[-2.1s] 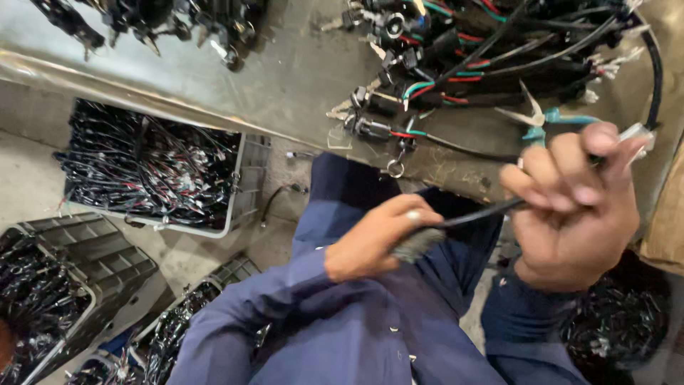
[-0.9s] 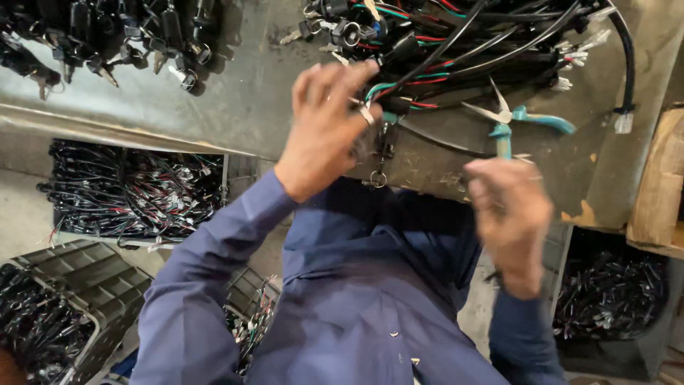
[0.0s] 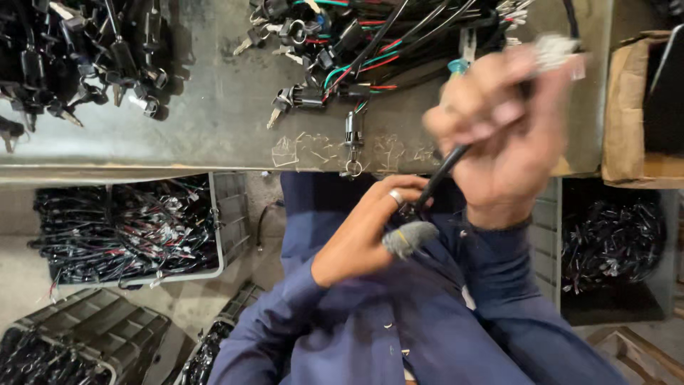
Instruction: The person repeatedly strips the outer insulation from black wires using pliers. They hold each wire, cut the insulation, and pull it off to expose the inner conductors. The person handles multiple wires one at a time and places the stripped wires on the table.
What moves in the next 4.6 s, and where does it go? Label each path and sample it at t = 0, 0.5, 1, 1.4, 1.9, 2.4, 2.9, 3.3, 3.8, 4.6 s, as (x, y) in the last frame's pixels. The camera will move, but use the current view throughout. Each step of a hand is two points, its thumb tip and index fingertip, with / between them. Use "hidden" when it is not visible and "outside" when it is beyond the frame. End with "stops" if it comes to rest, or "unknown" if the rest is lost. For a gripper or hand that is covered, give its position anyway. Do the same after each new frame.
black cable with key switch: (457, 153) (461, 150) (469, 169) (459, 159) (474, 156) (480, 158) (458, 146) (444, 175) (465, 182) (446, 134)
left hand: (416, 234)/(420, 203) (388, 219)/(392, 211) (371, 223)/(371, 204) (369, 224)/(370, 205) (382, 236)/(385, 241) (377, 237)/(383, 241) (370, 220)/(377, 242) (370, 226)/(373, 193) (381, 226)/(384, 196) (407, 212)/(401, 183)
right hand: (578, 74)/(519, 93) (538, 108)/(487, 119) (484, 166)/(477, 136) (481, 168)/(473, 142) (462, 178)/(444, 159) (461, 168)/(437, 158) (448, 170)/(443, 144) (397, 206)/(399, 191) (377, 201)/(383, 196) (412, 217)/(404, 198)

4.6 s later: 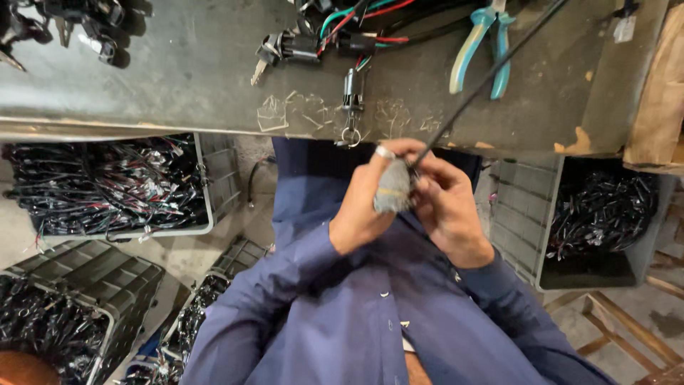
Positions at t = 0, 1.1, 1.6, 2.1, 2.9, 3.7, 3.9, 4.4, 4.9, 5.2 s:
teal-handled needle-nose pliers: (487, 30) (439, 195) (437, 201) (425, 187) (422, 181) (417, 202) (411, 199) (443, 94) (426, 77) (426, 77)
black cable with key switch: (476, 91) (481, 93) (498, 136) (426, 90) (438, 92) (460, 128) (475, 122) hidden hidden hidden
black cable with key switch: (355, 11) (355, 11) (355, 11) (355, 11) (355, 11) outside outside outside (422, 58) (468, 103)
left hand: (421, 181)/(417, 148) (391, 164)/(409, 150) (405, 220)/(415, 180) (384, 194)/(390, 160) (380, 183)/(374, 158) (390, 212)/(403, 183) (388, 219)/(396, 178) (276, 69)/(262, 10) (371, 160)/(377, 134) (391, 183)/(398, 142)
right hand: (425, 186)/(417, 164) (431, 231)/(418, 192) (429, 203)/(427, 179) (437, 207)/(426, 170) (430, 190)/(429, 175) (404, 200)/(401, 182) (403, 200)/(396, 179) (456, 131)/(469, 87) (492, 56)/(440, 38) outside/(545, 6)

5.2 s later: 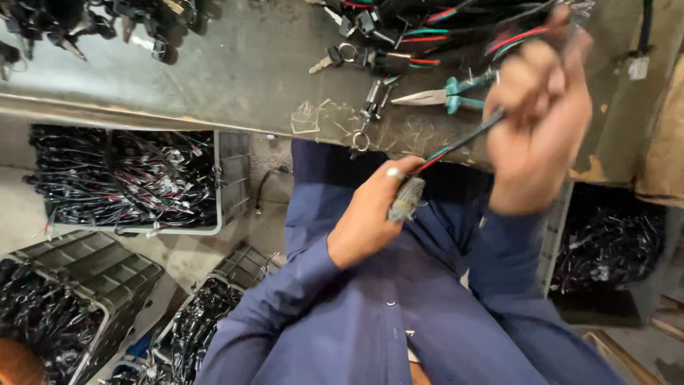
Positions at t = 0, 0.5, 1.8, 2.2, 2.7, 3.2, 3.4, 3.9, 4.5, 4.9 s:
teal-handled needle-nose pliers: (451, 96) (451, 96) (451, 96) (451, 96) (451, 96) (451, 96) (451, 96) (451, 96) (431, 208) (429, 203)
black cable with key switch: (486, 125) (485, 118) (508, 155) (506, 186) (505, 116) (467, 129) (490, 143) (506, 104) (497, 169) (506, 167)
left hand: (407, 195)/(417, 157) (401, 203)/(418, 183) (406, 207)/(416, 167) (403, 218)/(422, 178) (410, 184)/(402, 162) (418, 193)/(413, 158) (430, 205)/(428, 171) (420, 179)/(427, 150) (415, 199)/(428, 171) (407, 214)/(421, 179)
right hand: (592, 18)/(560, 44) (619, 26)/(572, 80) (443, 188)/(442, 175) (431, 201)/(438, 194) (428, 204)/(415, 181) (416, 206)/(413, 188) (434, 207)/(429, 193) (461, 147)/(486, 119) (445, 241)/(440, 202) (457, 216)/(446, 182)

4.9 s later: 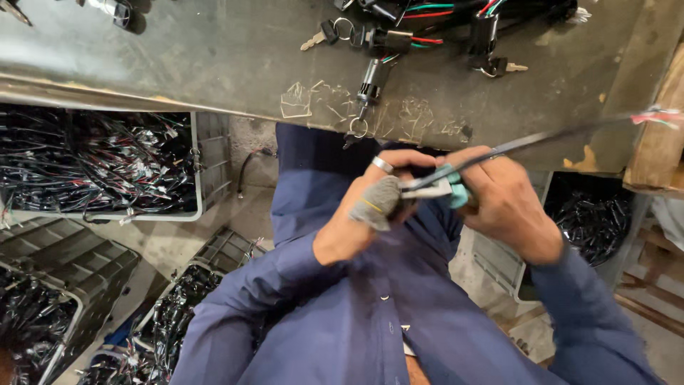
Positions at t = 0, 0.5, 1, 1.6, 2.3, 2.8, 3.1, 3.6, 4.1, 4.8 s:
teal-handled needle-nose pliers: (451, 188) (437, 179) (428, 181) (440, 188) (418, 190) (413, 193) (432, 198) (487, 150) (474, 94) (478, 73)
black cable with key switch: (508, 148) (454, 96) (448, 105) (442, 101) (455, 117) (460, 116) (484, 130) hidden hidden hidden
black cable with key switch: (491, 6) (491, 6) (491, 6) (491, 6) (491, 6) (491, 6) (491, 6) (491, 6) outside (535, 167)
left hand: (406, 197)/(421, 160) (393, 186)/(394, 157) (395, 176)/(390, 167) (386, 178)/(383, 157) (372, 172)/(375, 149) (388, 185)/(391, 150) (410, 227)/(430, 189) (193, 77)/(118, 8) (515, 15)/outside (452, 212)/(463, 176)
right hand: (454, 198)/(445, 163) (452, 200)/(441, 166) (439, 195)/(429, 173) (442, 197)/(441, 177) (416, 198)/(422, 186) (406, 199)/(410, 180) (404, 200)/(409, 178) (474, 140)/(482, 126) (500, 117)/(514, 85) (481, 144)/(460, 121)

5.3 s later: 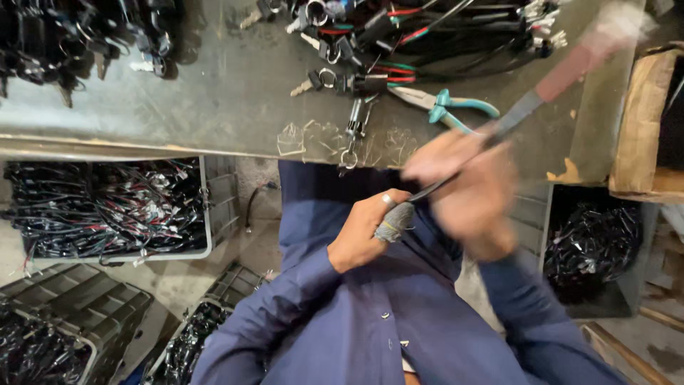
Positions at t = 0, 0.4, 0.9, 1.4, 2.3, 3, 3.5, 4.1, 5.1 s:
teal-handled needle-nose pliers: (444, 107) (444, 107) (444, 107) (444, 107) (444, 107) (438, 207) (436, 210) (421, 192) (414, 206)
black cable with key switch: (492, 137) (497, 146) (483, 135) (459, 139) (450, 104) (480, 169) (479, 183) (409, 120) (430, 131)
left hand: (400, 220)/(410, 201) (395, 194)/(398, 163) (401, 205)/(403, 167) (393, 191)/(396, 158) (398, 173)/(400, 167) (391, 192)/(400, 167) (399, 227)/(401, 183) (386, 197)/(382, 185) (361, 206)/(360, 173)
right hand: (439, 169)/(419, 163) (435, 182)/(434, 168) (400, 174)/(401, 169) (401, 214)/(397, 185) (429, 139)/(452, 116) (440, 215)/(429, 187) (444, 209)/(436, 188) (437, 204)/(425, 183) (416, 216)/(417, 202)

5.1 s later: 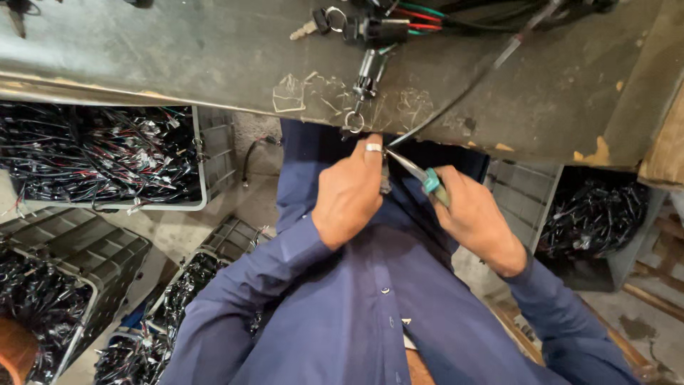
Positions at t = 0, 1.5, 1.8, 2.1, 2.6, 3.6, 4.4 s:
teal-handled needle-nose pliers: (430, 182) (478, 79) (459, 110) (485, 42) stops
black cable with key switch: hidden hidden outside outside (523, 137) (551, 104) (544, 123)
left hand: (373, 177)/(376, 141) (254, 40)/outside (393, 25)/(399, 8) outside (453, 190)/(466, 189) (416, 184)/(423, 158) (412, 181)/(417, 140)
right hand: (430, 193)/(433, 177) (475, 117)/(498, 72) (474, 127)/(481, 88) (467, 91)/(452, 68) (674, 7)/outside (456, 140)/(454, 132) (438, 162)/(445, 137)

